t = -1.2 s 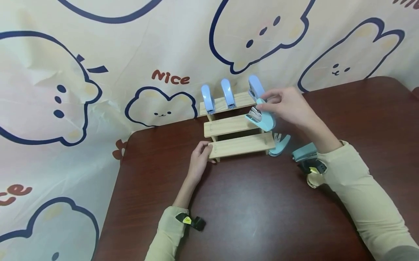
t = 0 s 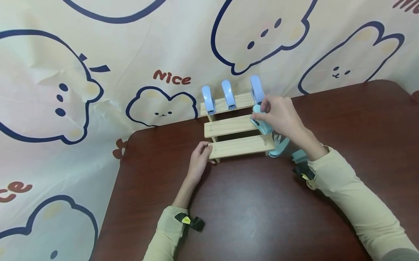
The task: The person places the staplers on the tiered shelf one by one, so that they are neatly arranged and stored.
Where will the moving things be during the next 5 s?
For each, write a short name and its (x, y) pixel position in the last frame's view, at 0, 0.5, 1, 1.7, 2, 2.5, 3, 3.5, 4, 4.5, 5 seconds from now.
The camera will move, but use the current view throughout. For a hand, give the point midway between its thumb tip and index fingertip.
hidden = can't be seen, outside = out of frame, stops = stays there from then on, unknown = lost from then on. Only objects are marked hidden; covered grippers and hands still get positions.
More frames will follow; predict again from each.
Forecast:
teal stapler: (262, 121) (262, 122) (261, 122) (261, 121) (260, 120) (260, 120) (256, 120) (256, 119) (256, 120) (256, 119) (252, 119)

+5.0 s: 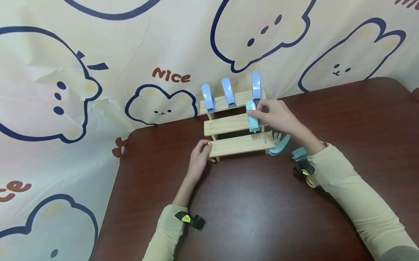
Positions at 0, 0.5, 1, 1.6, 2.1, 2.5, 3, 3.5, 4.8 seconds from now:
right hand: (250, 115) (249, 115) (249, 115) (249, 115) (247, 116) (247, 116) (247, 115) (249, 114) (276, 140)

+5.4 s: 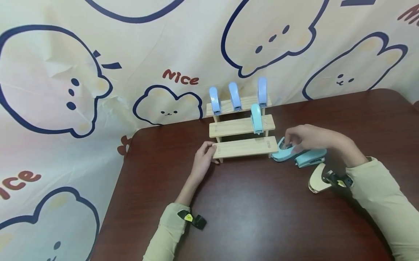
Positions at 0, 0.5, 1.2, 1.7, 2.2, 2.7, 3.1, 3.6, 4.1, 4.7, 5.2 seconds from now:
teal stapler: (285, 152) (285, 149) (284, 148) (287, 143) (288, 137) (287, 136) (288, 136) (287, 137) (287, 139) (290, 132) (288, 123)
right hand: (284, 149) (280, 141) (279, 143) (283, 141) (285, 129) (287, 125) (281, 128) (278, 129) (279, 131) (285, 121) (287, 109)

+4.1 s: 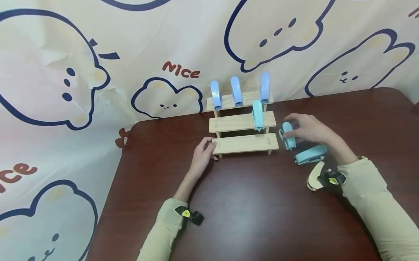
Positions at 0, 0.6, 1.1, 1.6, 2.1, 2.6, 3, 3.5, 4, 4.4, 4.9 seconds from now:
teal stapler: (288, 136) (291, 130) (292, 120) (282, 109) (274, 96) (279, 96) (281, 95) (277, 99) (277, 101) (277, 104) (272, 107)
right hand: (280, 128) (287, 118) (290, 107) (281, 92) (277, 78) (281, 78) (283, 76) (279, 80) (279, 82) (277, 85) (273, 88)

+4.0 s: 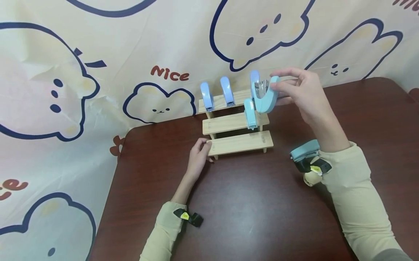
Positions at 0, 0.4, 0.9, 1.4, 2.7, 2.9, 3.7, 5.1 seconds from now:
teal stapler: (266, 99) (266, 102) (262, 104) (259, 107) (246, 119) (247, 119) (246, 116) (236, 122)
right hand: (267, 80) (265, 83) (262, 85) (259, 88) (243, 103) (242, 103) (244, 98) (228, 107)

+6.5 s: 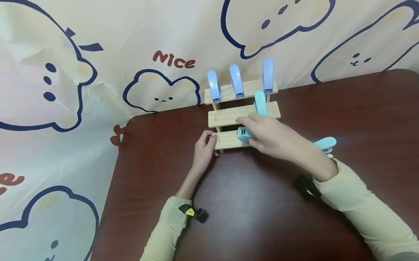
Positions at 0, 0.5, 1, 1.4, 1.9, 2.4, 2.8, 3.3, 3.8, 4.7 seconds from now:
teal stapler: (245, 134) (246, 114) (246, 115) (226, 122) (228, 124) (241, 106) (242, 104) (238, 116) (239, 116) (239, 111)
right hand: (239, 129) (246, 113) (239, 110) (222, 118) (224, 119) (227, 124) (224, 125) (226, 115) (232, 114) (313, 106)

